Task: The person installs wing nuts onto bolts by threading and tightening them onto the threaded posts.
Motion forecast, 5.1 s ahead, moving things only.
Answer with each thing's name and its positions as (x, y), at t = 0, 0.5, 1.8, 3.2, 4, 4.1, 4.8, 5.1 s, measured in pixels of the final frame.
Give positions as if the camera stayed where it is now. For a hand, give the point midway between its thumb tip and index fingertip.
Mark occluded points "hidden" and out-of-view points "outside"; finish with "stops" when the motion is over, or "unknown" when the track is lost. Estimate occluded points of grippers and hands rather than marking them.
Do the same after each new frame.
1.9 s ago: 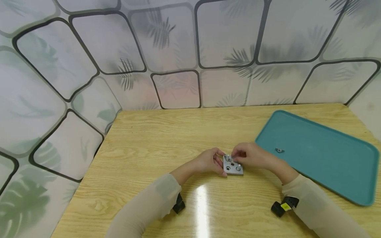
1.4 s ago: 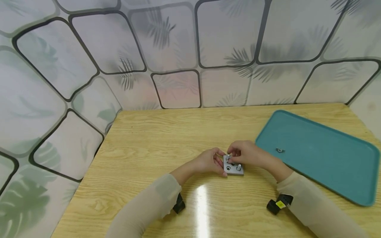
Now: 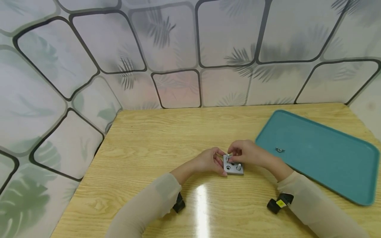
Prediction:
right hand: (228, 157) (228, 158) (232, 159) (256, 148) (278, 145) (280, 145) (280, 152) (280, 151)

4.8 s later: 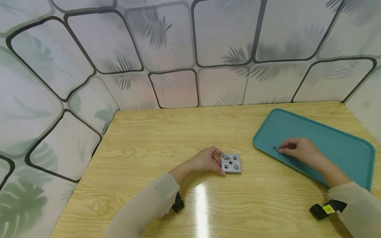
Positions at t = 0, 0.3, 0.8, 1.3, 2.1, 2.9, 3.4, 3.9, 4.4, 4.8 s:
silver wing nut: (277, 149) (277, 148) (274, 145) (267, 145) (254, 154) (239, 163) stops
right hand: (278, 150) (277, 149) (275, 146) (269, 147) (255, 155) (241, 162) (239, 161) (239, 163) (241, 167) (241, 168)

